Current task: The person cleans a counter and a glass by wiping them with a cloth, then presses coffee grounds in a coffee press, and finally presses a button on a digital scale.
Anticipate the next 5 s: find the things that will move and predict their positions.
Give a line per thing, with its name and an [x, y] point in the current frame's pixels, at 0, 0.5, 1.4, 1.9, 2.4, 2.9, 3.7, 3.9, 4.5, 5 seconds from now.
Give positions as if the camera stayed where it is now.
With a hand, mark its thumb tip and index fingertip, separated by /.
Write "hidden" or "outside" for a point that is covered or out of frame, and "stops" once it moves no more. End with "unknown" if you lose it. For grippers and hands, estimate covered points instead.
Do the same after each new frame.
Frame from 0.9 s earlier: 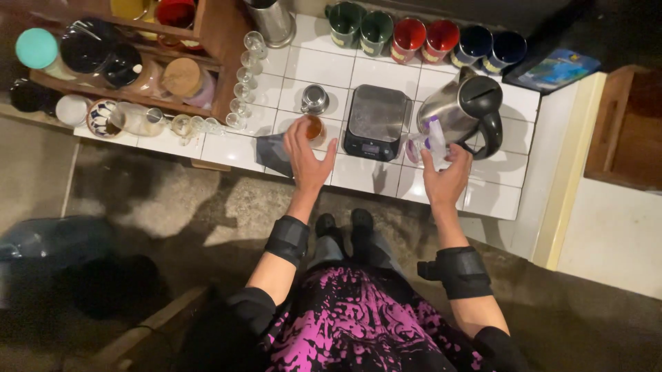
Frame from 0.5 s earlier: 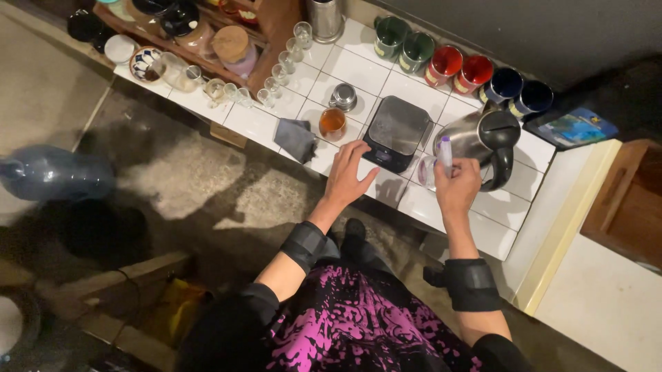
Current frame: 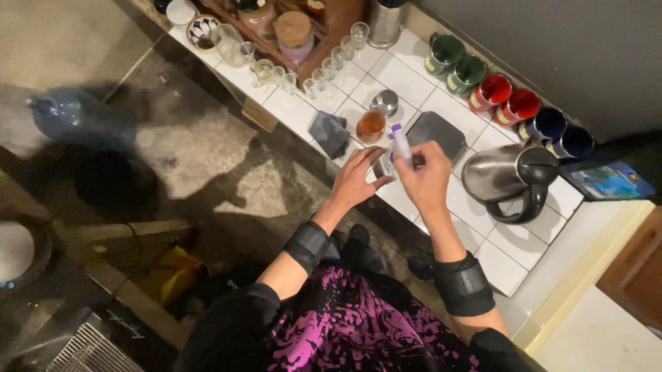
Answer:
clear spray bottle with purple nozzle: [398, 151] [296, 109] [276, 85] stops
left hand: [393, 179]/[382, 149] [293, 116]/[282, 106] [280, 101]/[261, 97] [382, 158]/[374, 137] [401, 140]/[404, 122] [397, 143]/[400, 125] [393, 143]/[398, 124] [394, 143]/[398, 123] [403, 146]/[399, 122] [401, 158]/[396, 124]
right hand: [399, 153]/[411, 155] [294, 115]/[302, 102] [332, 133]/[334, 132] [404, 165]/[431, 152] [406, 180]/[433, 162] [406, 175]/[441, 161] [415, 169]/[444, 159] stops

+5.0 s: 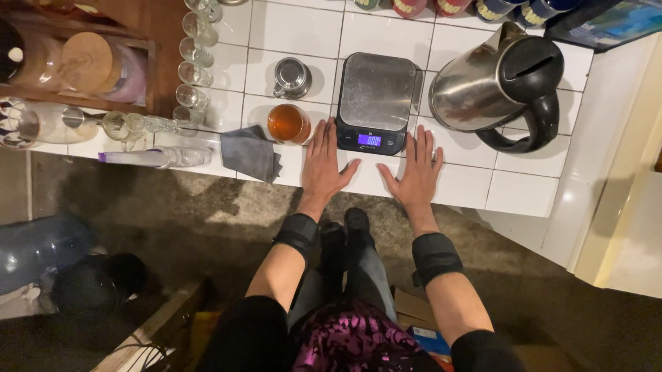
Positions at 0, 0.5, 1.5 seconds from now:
left hand: [359, 160]/[330, 123] [357, 158]/[335, 127] [355, 159]/[341, 133]

